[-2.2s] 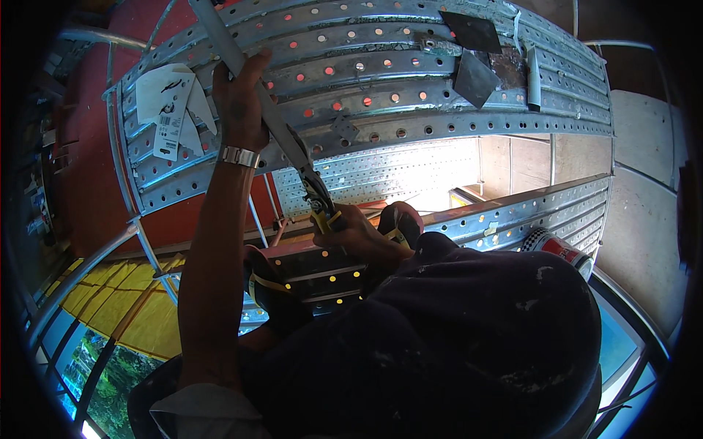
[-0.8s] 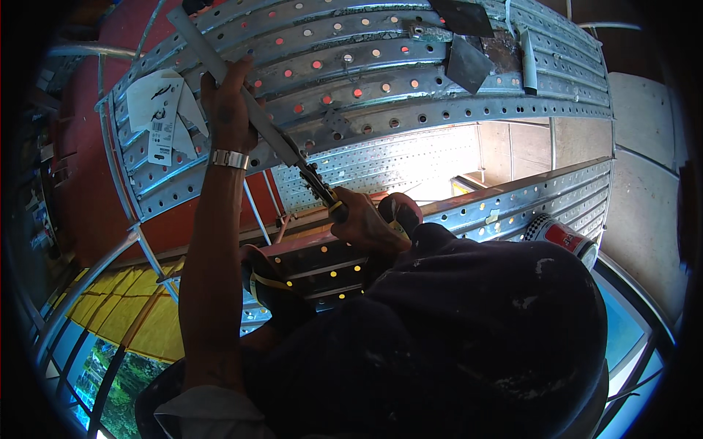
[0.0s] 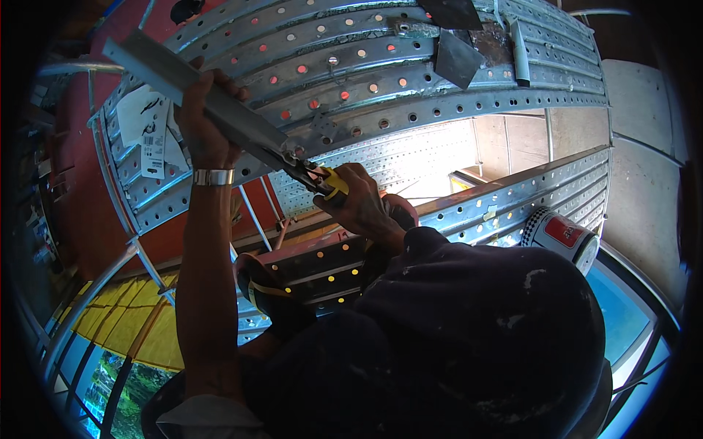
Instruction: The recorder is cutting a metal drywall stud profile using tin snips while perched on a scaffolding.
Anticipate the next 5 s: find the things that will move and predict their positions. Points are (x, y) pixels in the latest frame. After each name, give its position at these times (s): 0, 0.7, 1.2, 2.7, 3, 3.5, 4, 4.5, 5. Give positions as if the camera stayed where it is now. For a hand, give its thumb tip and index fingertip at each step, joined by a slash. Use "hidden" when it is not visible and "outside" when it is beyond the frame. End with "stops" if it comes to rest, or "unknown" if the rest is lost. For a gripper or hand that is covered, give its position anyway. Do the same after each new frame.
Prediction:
gray metal stud profile: (209, 101) (208, 93) (216, 98) (190, 115) (191, 115) (191, 114) stops
yellow and black tin snips: (314, 178) (320, 185) (302, 195) (309, 188) (308, 190) (308, 192) (309, 194) stops
left hand: (208, 74)/(206, 64) (200, 52)/(207, 44) (223, 60)/(215, 66) (162, 71)/(169, 75) (168, 68)/(175, 72) (172, 63)/(181, 71) (176, 65)/(186, 71) (186, 63)/(194, 72) (188, 63)/(197, 71)
right hand: (319, 201)/(331, 171) (336, 211)/(332, 184) (316, 226)/(318, 217) (333, 229)/(336, 211) (335, 232)/(338, 216) (337, 234)/(340, 217) (339, 235)/(344, 219) (339, 238)/(342, 224) (337, 243)/(339, 228)

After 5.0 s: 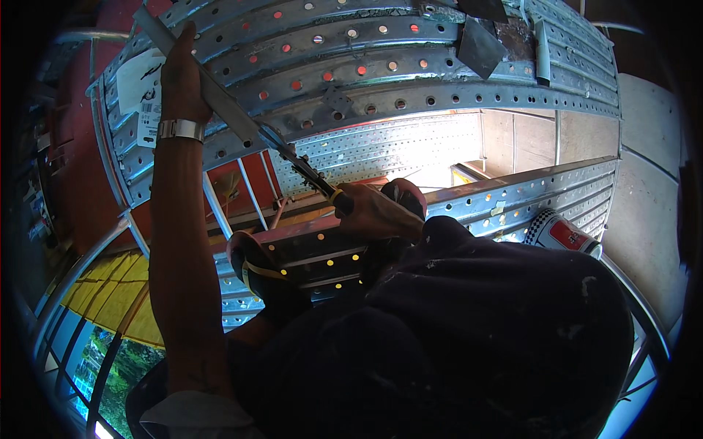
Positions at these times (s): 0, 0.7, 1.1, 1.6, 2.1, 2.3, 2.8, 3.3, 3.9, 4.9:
left hand: (193, 24)/(202, 36) (197, 16)/(200, 31) (184, 29)/(191, 39) (191, 24)/(198, 37) (197, 19)/(202, 35) (196, 13)/(205, 26) (196, 12)/(204, 27) (202, 19)/(205, 31) (201, 20)/(204, 31) (208, 17)/(209, 34)

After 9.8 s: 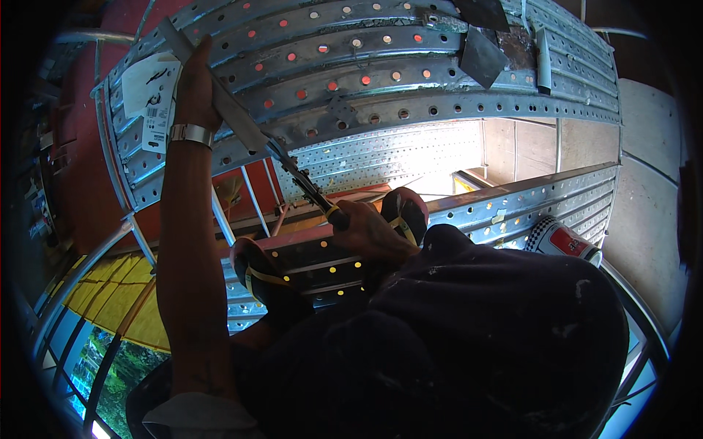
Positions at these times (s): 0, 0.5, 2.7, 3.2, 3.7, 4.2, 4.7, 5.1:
gray metal stud profile: (214, 88) (220, 88) (218, 92) (226, 88) (227, 86) (231, 97) (237, 100) (241, 91)
yellow and black tin snips: (309, 188) (310, 186) (310, 181) (310, 181) (310, 179) (312, 175) (320, 169) (327, 165)
left hand: (209, 34)/(217, 45) (214, 37)/(215, 51) (207, 40)/(214, 52) (224, 35)/(230, 48) (232, 37)/(242, 50) (223, 42)/(232, 52) (225, 42)/(236, 53) (234, 43)/(237, 50)
right hand: (333, 235)/(341, 226) (331, 234)/(338, 224) (335, 230)/(339, 210) (331, 227)/(338, 206) (329, 220)/(336, 205) (328, 215)/(335, 193) (337, 203)/(345, 184) (346, 206)/(349, 195)

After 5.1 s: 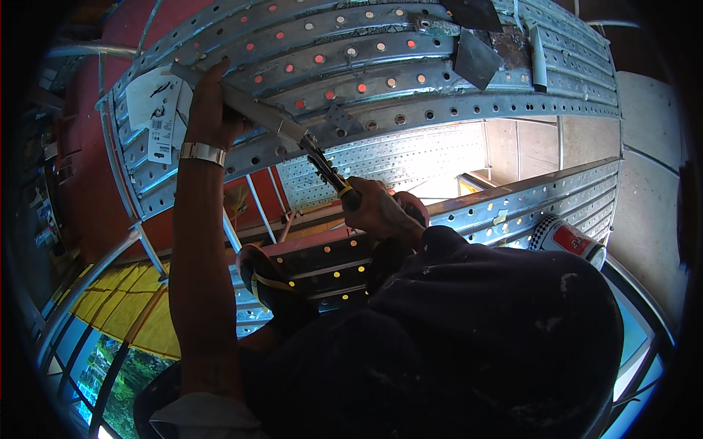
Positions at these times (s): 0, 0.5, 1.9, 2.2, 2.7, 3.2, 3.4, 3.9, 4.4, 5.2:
gray metal stud profile: (242, 103) (240, 108) (229, 93) (228, 97) (235, 103) (216, 78) (192, 67) (180, 81) (170, 85) (174, 87)
yellow and black tin snips: (327, 172) (320, 172) (316, 178) (322, 147) (336, 131) (340, 148) (345, 151) (334, 163) (311, 174) (319, 176)
left hand: (232, 58)/(236, 64) (213, 47)/(226, 53) (190, 45)/(223, 47) (190, 41)/(218, 46) (215, 33)/(244, 42) (194, 38)/(223, 44) (168, 36)/(209, 31) (146, 44)/(177, 50) (150, 47)/(170, 62) (162, 49)/(168, 75)
right hand: (347, 212)/(350, 201) (347, 222)/(336, 196) (337, 204)/(342, 183) (345, 192)/(343, 155) (367, 151)/(377, 114) (350, 197)/(349, 179) (356, 208)/(336, 192) (360, 233)/(327, 220) (337, 229)/(329, 203) (346, 235)/(317, 213)

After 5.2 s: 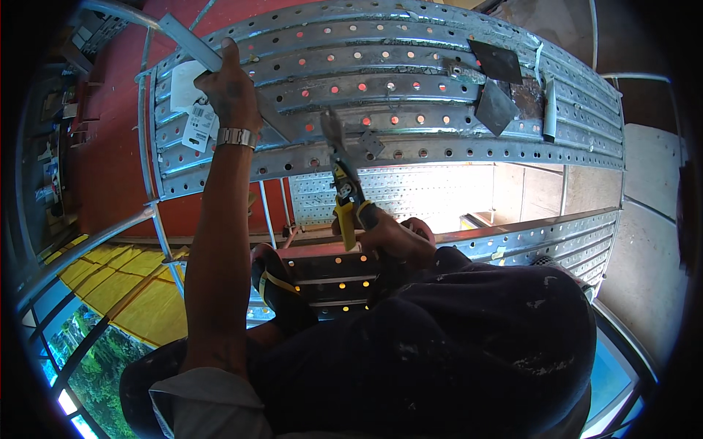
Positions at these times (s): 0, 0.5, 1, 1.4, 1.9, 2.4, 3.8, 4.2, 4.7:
gray metal stud profile: (231, 80) (251, 79) (252, 81) (249, 81) (258, 88) (259, 89) (262, 92) stops
yellow and black tin snips: (347, 191) (361, 185) (335, 197) (331, 202) stops
left hand: (230, 42)/(225, 68) (257, 46)/(247, 64) (257, 49)/(258, 64) (234, 46)/(238, 60) (244, 45)/(240, 60) (244, 45)/(241, 61) (247, 46)/(244, 61) (248, 46)/(243, 60) (256, 47)/(242, 58)
right hand: (363, 246)/(339, 224) (383, 233)/(333, 221) (357, 249)/(351, 217) (347, 255)/(341, 226) stops

